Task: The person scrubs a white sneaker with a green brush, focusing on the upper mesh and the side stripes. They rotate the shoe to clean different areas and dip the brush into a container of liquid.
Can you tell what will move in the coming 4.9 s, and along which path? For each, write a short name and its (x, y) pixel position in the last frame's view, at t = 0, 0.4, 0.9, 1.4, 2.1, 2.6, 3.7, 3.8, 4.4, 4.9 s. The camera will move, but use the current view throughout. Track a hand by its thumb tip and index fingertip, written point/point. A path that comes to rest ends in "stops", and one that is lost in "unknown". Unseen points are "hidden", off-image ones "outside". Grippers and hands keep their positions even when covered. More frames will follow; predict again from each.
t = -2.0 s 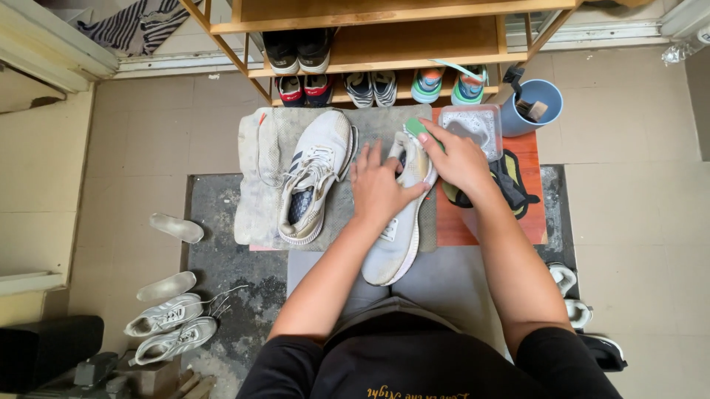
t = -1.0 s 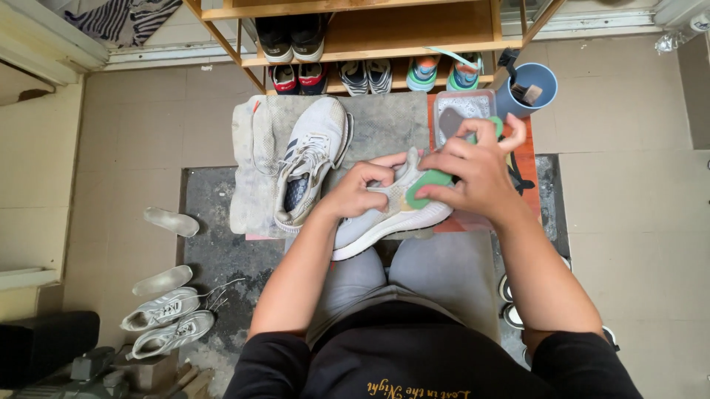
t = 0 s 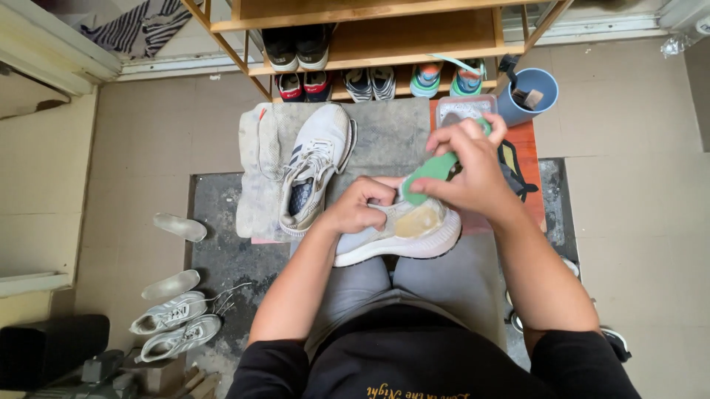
white sneaker with blue stripes: (396, 227) (395, 218) (384, 206) (383, 186) (380, 183) (386, 186) (378, 177) (380, 179) (379, 170) (385, 160)
green scrub brush: (442, 165) (454, 150) (434, 166) (408, 159) (384, 164) (385, 140) (375, 156) (380, 150) (408, 141) (421, 107)
left hand: (388, 231)/(379, 218) (389, 213)/(385, 204) (395, 194)/(391, 183) (389, 155)/(387, 157) (366, 136)/(375, 137) (375, 140)/(381, 143) (360, 129)/(369, 125) (369, 131)/(377, 133) (387, 123)/(386, 137) (389, 121)/(378, 137)
right hand: (406, 191)/(430, 150) (415, 167)/(448, 130) (397, 183)/(419, 154) (396, 165)/(406, 143) (382, 177)/(384, 155) (385, 150)/(387, 132) (380, 170)/(378, 145) (381, 163)/(383, 137) (414, 155)/(409, 128) (398, 116)/(412, 88)

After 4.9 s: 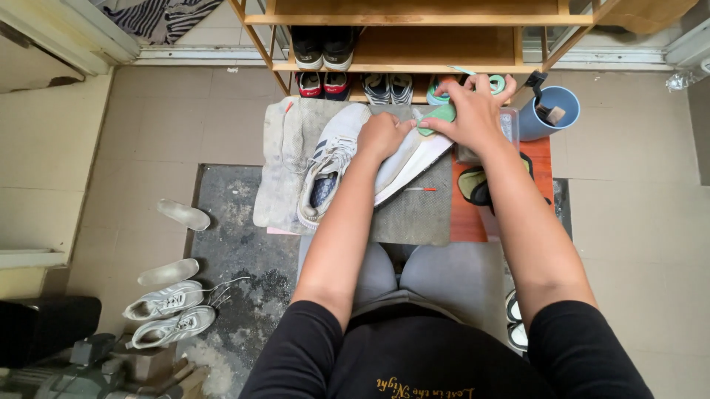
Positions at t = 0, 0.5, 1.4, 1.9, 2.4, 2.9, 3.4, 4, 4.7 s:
green scrub brush: (447, 112) (408, 157) (444, 137) (410, 176) (447, 146) (418, 179) (443, 140) stops
right hand: (424, 119)/(440, 93) (383, 178)/(400, 136) (421, 141)/(453, 114) (401, 180)/(416, 163) (446, 157)/(450, 134) (409, 183)/(400, 170) (442, 147)/(438, 131) (445, 143)/(439, 127) (447, 149)/(442, 131)

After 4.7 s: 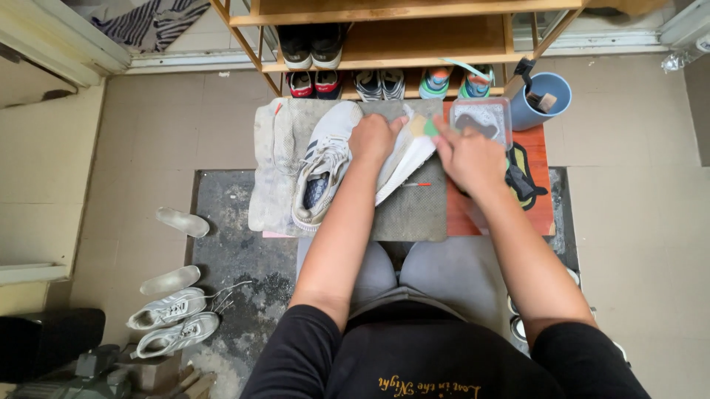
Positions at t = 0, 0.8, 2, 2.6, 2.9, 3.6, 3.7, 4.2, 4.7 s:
green scrub brush: (434, 131) (403, 170) (415, 168) (414, 173) (411, 171) (385, 194) (393, 187) (389, 193) (415, 162)
right hand: (438, 143)/(433, 124) (403, 176)/(398, 164) (416, 177)/(411, 157) (415, 182)/(413, 174) (413, 180)/(408, 166) (392, 205)/(384, 189) (399, 197)/(389, 179) (394, 205)/(384, 186) (418, 172)/(411, 154)

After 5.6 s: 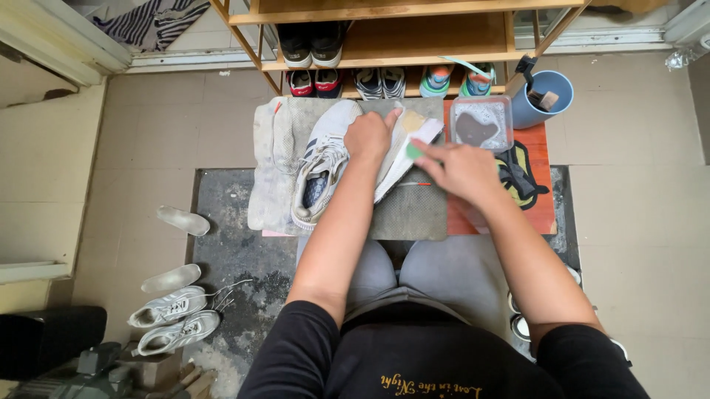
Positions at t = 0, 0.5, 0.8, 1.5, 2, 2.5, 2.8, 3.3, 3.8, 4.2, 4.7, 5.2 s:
white sneaker with blue stripes: (402, 153) (404, 160) (427, 138) (424, 171) (425, 178) (429, 185) (430, 187) (427, 189) (430, 190) (441, 193) (445, 192) (453, 175)
green scrub brush: (418, 152) (451, 123) (488, 114) (488, 153) (479, 145) (483, 148) (487, 151) (486, 153) (482, 154) (495, 151) (481, 168) (524, 147)
left hand: (397, 108)/(378, 130) (422, 118)/(408, 130) (431, 121)/(422, 122) (436, 125)/(400, 160) (436, 130)/(407, 159) (433, 142)/(408, 170) (439, 135)/(412, 167) (433, 137)/(409, 169) (429, 134)/(409, 170) (441, 141)/(446, 165) (458, 138)/(453, 162) (467, 130)/(457, 157)
right hand: (418, 160)/(411, 147) (451, 131)/(447, 115) (500, 117)/(486, 92) (450, 158)/(465, 132) (441, 163)/(470, 118) (438, 184)/(467, 146) (436, 172)/(472, 143) (434, 169)/(471, 143) (431, 157)/(468, 144) (446, 153)/(487, 141) (435, 173)/(465, 156) (457, 156)/(493, 138)

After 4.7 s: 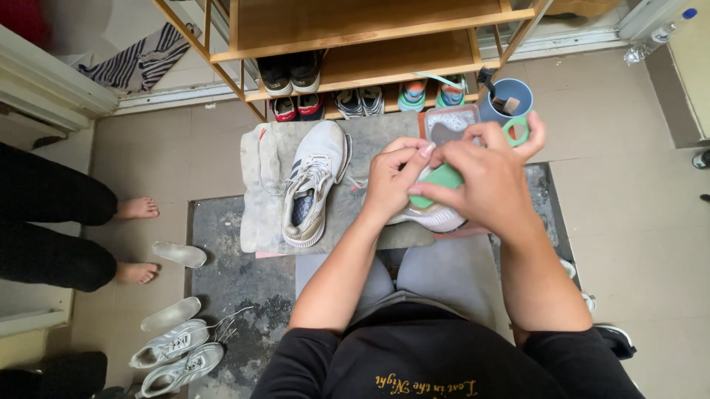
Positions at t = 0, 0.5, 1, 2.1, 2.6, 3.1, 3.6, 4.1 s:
white sneaker with blue stripes: (424, 199) (430, 183) (433, 166) (386, 158) (386, 183) (400, 185) (400, 185) (392, 194)
green scrub brush: (453, 174) (489, 151) (506, 153) (424, 190) (422, 184) (430, 189) (410, 206) (411, 214)
left hand: (429, 149)/(428, 171) (438, 140)/(432, 166) (434, 130)/(427, 157) (371, 127)/(361, 124) (391, 180)/(374, 160) (390, 177)/(399, 163) (404, 159)/(407, 157) (407, 157)/(401, 162)
right hand: (411, 183)/(437, 164) (430, 165)/(461, 146) (460, 145)/(479, 150) (403, 208)/(411, 168) (406, 201)/(413, 202) (410, 204)/(419, 178) (398, 220)/(419, 172) (395, 237)/(418, 182)

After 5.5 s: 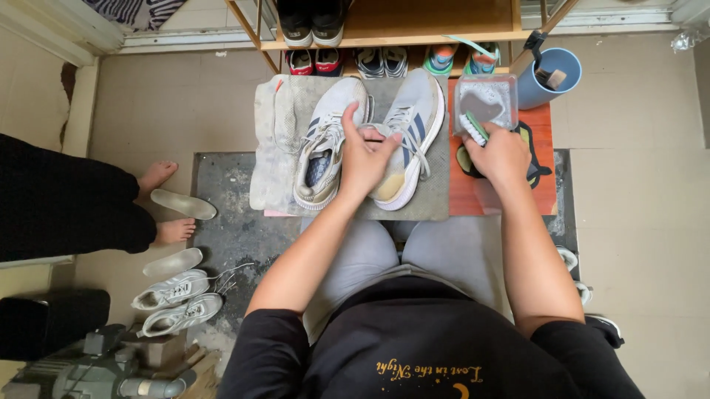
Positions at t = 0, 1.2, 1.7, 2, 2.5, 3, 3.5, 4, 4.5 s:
green scrub brush: (474, 130) (486, 95) (491, 111) (438, 137) (437, 101) (416, 145) (421, 132) (429, 124) (415, 162)
left hand: (397, 138)/(355, 108) (408, 164)/(389, 163) (401, 175)/(398, 149) (412, 187)/(386, 138) (417, 199)/(387, 138) stops
right hand: (468, 142)/(476, 130) (492, 112)/(497, 92) (507, 115)/(502, 110) (438, 149)/(436, 123) (441, 111)/(441, 89) (420, 156)/(413, 140) (428, 149)/(420, 128) (438, 138)/(431, 118) (422, 170)/(409, 155)

